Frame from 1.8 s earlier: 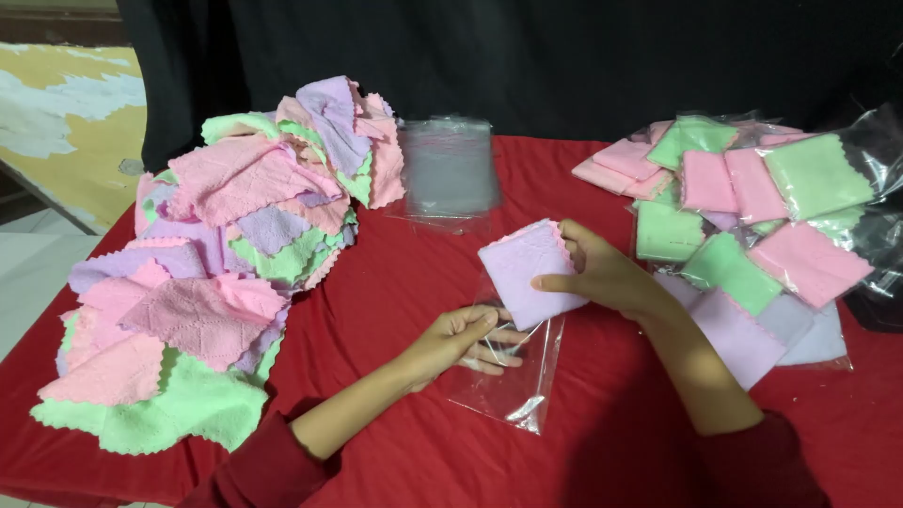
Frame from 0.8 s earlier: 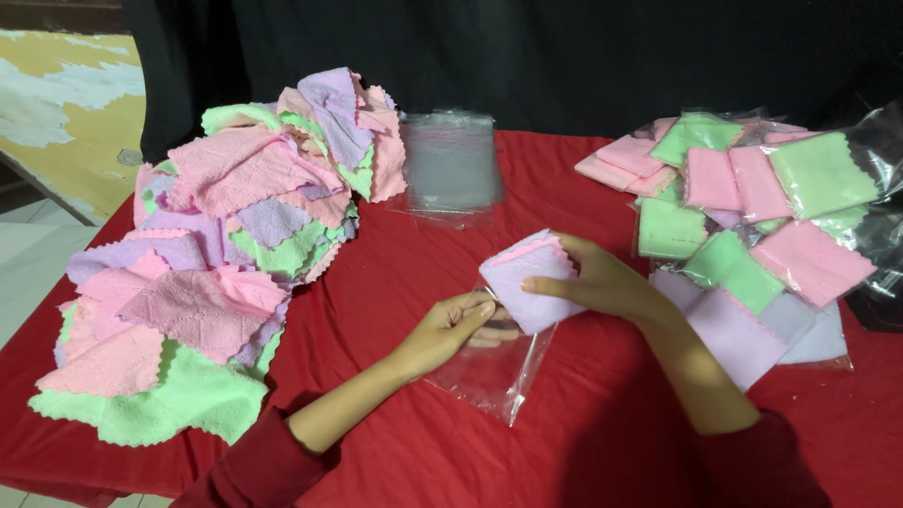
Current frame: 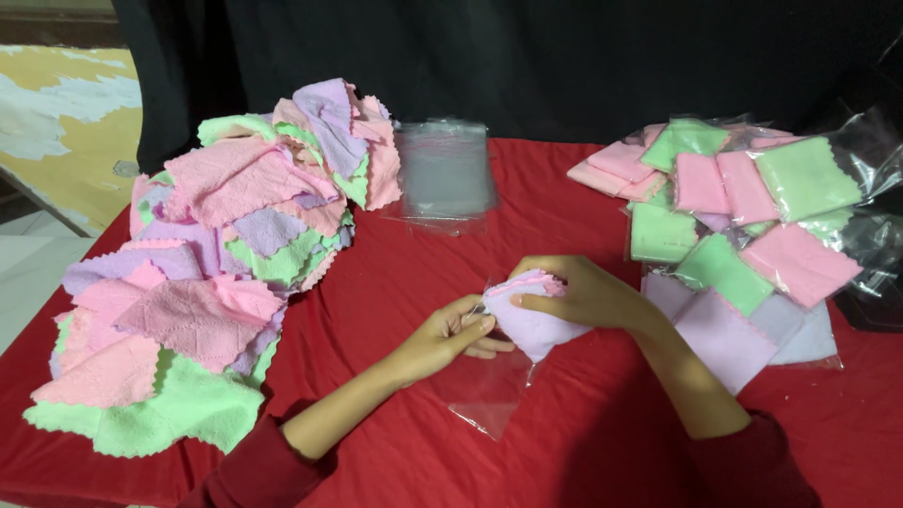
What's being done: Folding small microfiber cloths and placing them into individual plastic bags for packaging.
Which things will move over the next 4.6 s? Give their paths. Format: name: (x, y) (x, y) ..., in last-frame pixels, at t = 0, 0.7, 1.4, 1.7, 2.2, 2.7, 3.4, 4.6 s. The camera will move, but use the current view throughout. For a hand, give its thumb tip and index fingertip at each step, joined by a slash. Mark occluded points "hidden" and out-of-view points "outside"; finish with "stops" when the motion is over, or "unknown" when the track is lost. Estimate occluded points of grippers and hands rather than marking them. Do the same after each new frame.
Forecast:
lilac and pink microfiber cloth: (535, 313) (535, 325) (520, 328) (512, 321) (507, 321) (497, 344) (490, 356) (470, 328)
clear plastic bag: (494, 370) (494, 376) (487, 374) (484, 370) (488, 362) (492, 351) (491, 341) (467, 298)
left hand: (492, 322)/(508, 305) (500, 335)/(514, 311) (496, 345)/(517, 323) (494, 338)/(515, 316) (494, 330)/(510, 308) (497, 323)/(510, 310) (490, 311)/(503, 289) (451, 264)/(482, 242)
right hand: (517, 307)/(510, 291) (521, 319)/(516, 302) (511, 329)/(500, 287) (512, 317)/(506, 272) (515, 306)/(519, 284) (503, 318)/(511, 307) (509, 298)/(509, 312) (505, 292)/(503, 253)

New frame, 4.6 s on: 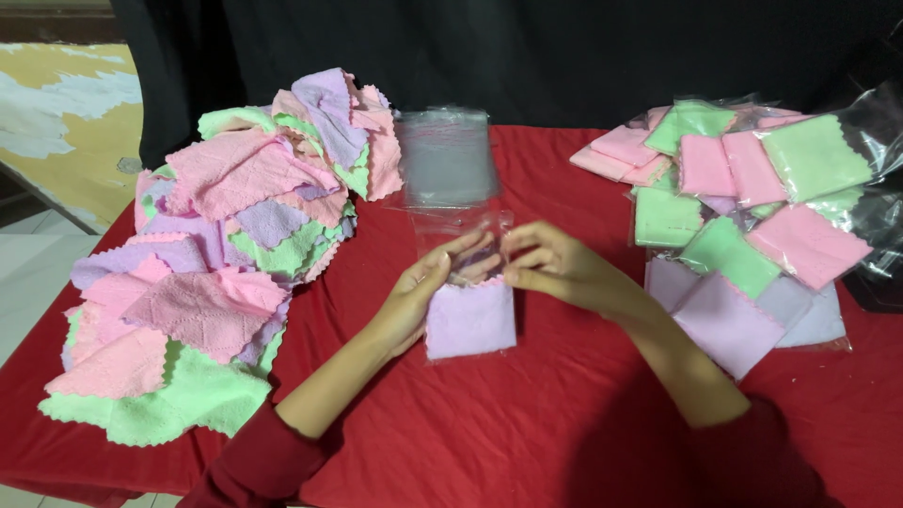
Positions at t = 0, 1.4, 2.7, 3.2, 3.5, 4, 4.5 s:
lilac and pink microfiber cloth: (470, 317) (482, 298) (816, 94) (790, 117) stops
clear plastic bag: (467, 288) (482, 288) (851, 75) (814, 115) stops
lilac and pink microfiber cloth: (244, 171) (244, 171) (244, 171) (244, 171) (244, 171) (310, 200) (435, 373)
left hand: (450, 254)/(481, 232) (499, 323)/(478, 268) (453, 278)/(454, 274) (419, 257)/(419, 249) (255, 202)/(258, 191) (350, 247)/(358, 226) (454, 324)/(467, 320)
right hand: (505, 282)/(503, 243) (477, 298)/(488, 259) (844, 94)/outside (691, 147)/(705, 119) (515, 289)/(514, 276) (504, 290)/(502, 271) (532, 332)/(502, 308)

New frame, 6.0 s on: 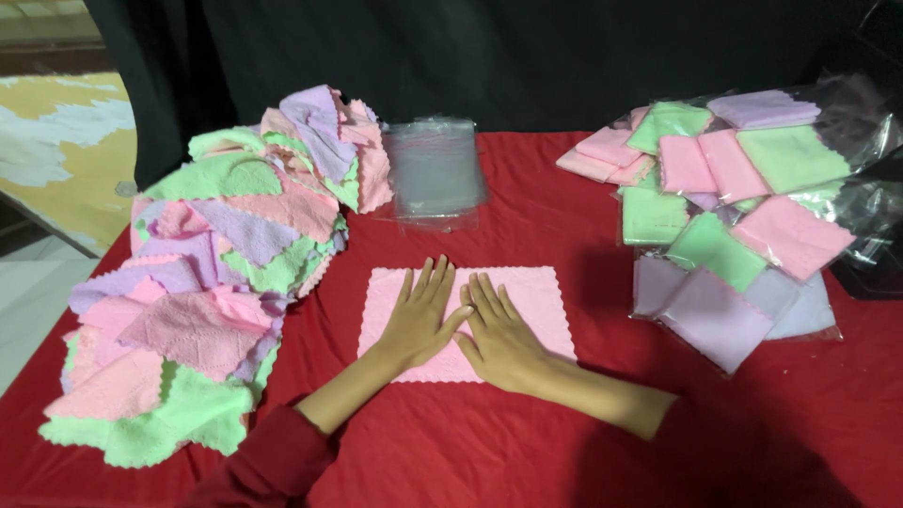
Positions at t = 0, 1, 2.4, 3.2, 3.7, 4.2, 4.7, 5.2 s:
lilac and pink microfiber cloth: (466, 323) (468, 322) (491, 324) (457, 314) (456, 316) stops
left hand: (472, 311)/(454, 269) (371, 359)/(354, 362) (488, 340)/(460, 277) (443, 280)/(443, 278) (450, 284)/(439, 290) (434, 271)/(418, 260) (456, 302)/(452, 270) (463, 311)/(453, 270)
right hand: (457, 339)/(463, 292) (548, 296)/(554, 261) (555, 366)/(575, 355) (444, 350)/(430, 353) (444, 358)/(434, 365) (445, 366)/(431, 369) (455, 315)/(457, 277) (462, 364)/(465, 283)

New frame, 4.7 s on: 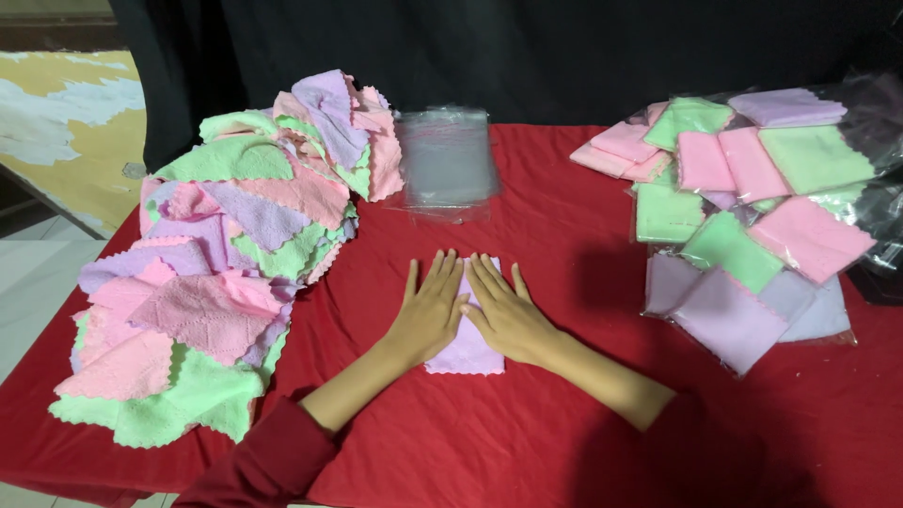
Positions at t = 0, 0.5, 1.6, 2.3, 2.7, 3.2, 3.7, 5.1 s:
lilac and pink microfiber cloth: (464, 315) (465, 316) (474, 323) (474, 303) (472, 304) (489, 295) (486, 307) (491, 300)
left hand: (466, 295)/(463, 263) (473, 304)/(463, 263) (464, 368)/(457, 365) (454, 290)/(452, 298) (454, 288)/(446, 277) (472, 266)/(475, 247) (495, 282)/(494, 272) (442, 231)/(441, 233)
right hand: (465, 308)/(467, 270) (471, 358)/(476, 276) (502, 375)/(478, 347) (488, 289)/(485, 293) (497, 291)/(504, 275) (523, 279)/(520, 266) (486, 314)/(486, 278) (524, 223)/(521, 225)

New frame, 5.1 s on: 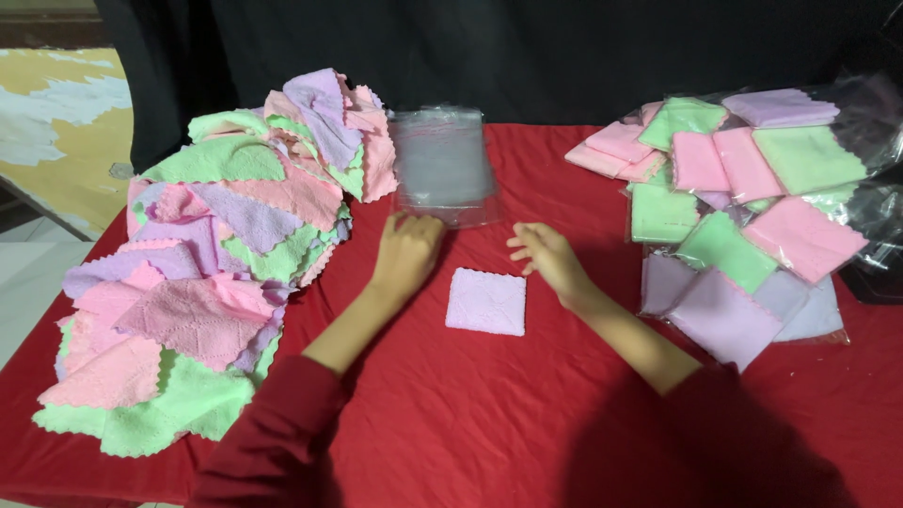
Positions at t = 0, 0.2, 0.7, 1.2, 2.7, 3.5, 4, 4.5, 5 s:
lilac and pink microfiber cloth: (487, 302) (487, 302) (487, 302) (487, 302) (498, 259) (513, 283) (514, 300) (510, 299) (496, 309)
clear plastic bag: (447, 183) (454, 231) (480, 272) (489, 313) (499, 344) (489, 351) (486, 356) (495, 350) (489, 343)
left hand: (437, 233)/(436, 235) (480, 266)/(477, 269) (445, 247)/(465, 232) (481, 286)/(495, 290) (497, 318)/(506, 316) (491, 307)/(504, 299) (494, 320)/(508, 306) (491, 318)/(504, 300) (489, 305)/(500, 297)
right hand: (520, 225)/(517, 227) (508, 206)/(509, 224) (487, 265)/(477, 246) (502, 280)/(493, 267) (504, 262)/(504, 207) (505, 279)/(502, 235) (500, 295)/(486, 249) (507, 288)/(490, 228) (488, 296)/(477, 252)

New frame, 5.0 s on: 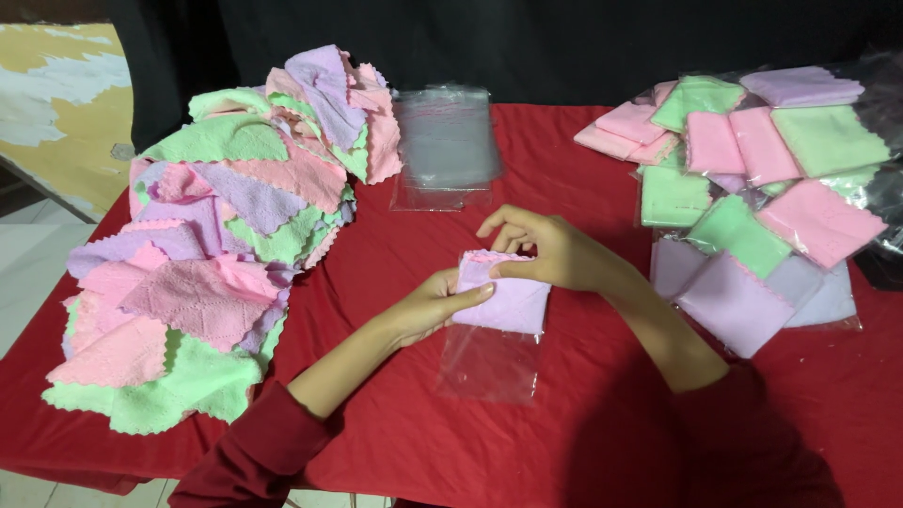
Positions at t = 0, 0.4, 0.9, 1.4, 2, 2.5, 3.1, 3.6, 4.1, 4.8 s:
lilac and pink microfiber cloth: (502, 294) (497, 299) (497, 309) (493, 316) (480, 299) (474, 250) (478, 267) (473, 258) stops
clear plastic bag: (495, 327) (496, 317) (497, 310) (493, 302) (475, 280) (470, 228) (478, 238) (469, 241) stops
left hand: (496, 289)/(507, 281) (491, 282)/(499, 275) (492, 279)/(500, 258) (486, 275)/(498, 247) (464, 245)/(481, 208) (449, 243)/(443, 210) (450, 237)/(447, 241) (449, 247)/(437, 209) (490, 291)/(465, 236) (436, 246)/(437, 242)
right hand: (495, 279)/(484, 235) (499, 277)/(496, 260) (495, 273)/(495, 267) (488, 272)/(482, 264) (498, 233)/(492, 199) (504, 230)/(500, 215) (500, 237)/(498, 228) (494, 232)/(499, 196) (460, 284)/(468, 237) (495, 252)/(510, 236)

